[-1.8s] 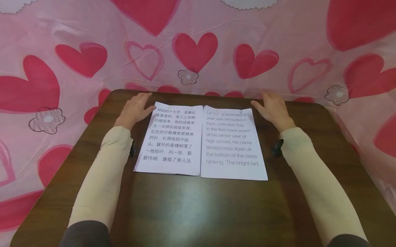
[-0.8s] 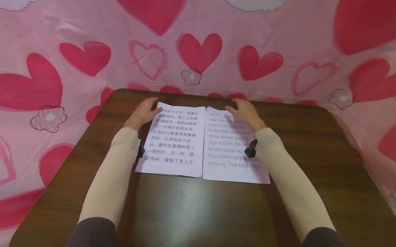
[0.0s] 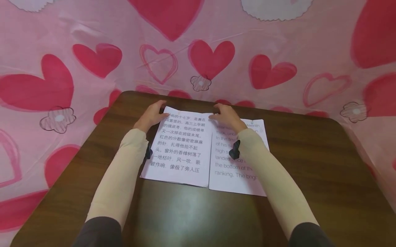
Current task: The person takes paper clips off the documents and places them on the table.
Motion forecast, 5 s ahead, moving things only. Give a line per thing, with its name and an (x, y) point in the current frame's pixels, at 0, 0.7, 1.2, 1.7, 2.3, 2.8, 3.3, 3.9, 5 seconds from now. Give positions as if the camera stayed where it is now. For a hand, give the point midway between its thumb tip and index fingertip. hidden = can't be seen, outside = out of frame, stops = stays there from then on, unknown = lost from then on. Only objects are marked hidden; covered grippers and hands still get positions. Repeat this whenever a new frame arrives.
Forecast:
right hand: (212, 111) (206, 115) (205, 116) (204, 115) (205, 110) (205, 108) (201, 104) (199, 108) (200, 107)

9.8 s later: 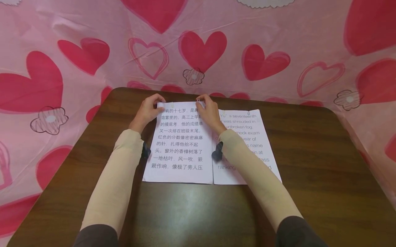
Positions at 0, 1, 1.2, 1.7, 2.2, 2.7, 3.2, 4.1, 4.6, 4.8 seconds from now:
white paper clip: (198, 102) (202, 100) (203, 100) (205, 98) (210, 97) (213, 98) (217, 98) (224, 99) (228, 100) (230, 101)
right hand: (196, 99) (201, 97) (202, 97) (205, 95) (209, 94) (212, 94) (216, 95) (223, 96) (228, 97) (230, 97)

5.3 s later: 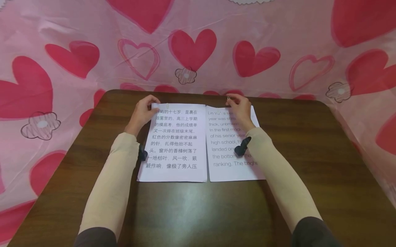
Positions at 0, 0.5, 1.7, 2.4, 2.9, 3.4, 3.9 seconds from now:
white paper clip: (228, 99) (234, 99) (250, 100) (261, 104) (264, 106) stops
right hand: (228, 96) (234, 95) (251, 98) (263, 100) (266, 102) stops

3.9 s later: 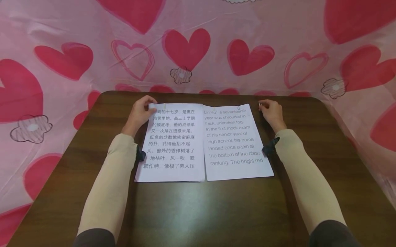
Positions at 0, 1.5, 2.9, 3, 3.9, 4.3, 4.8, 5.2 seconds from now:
right hand: (262, 103) (260, 99) (248, 93) (246, 93) (235, 90) (230, 90) (222, 91) (219, 91)

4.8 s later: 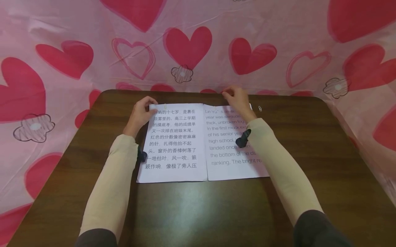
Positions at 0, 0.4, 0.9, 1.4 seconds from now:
right hand: (224, 90) (221, 90) (217, 91) (210, 91)

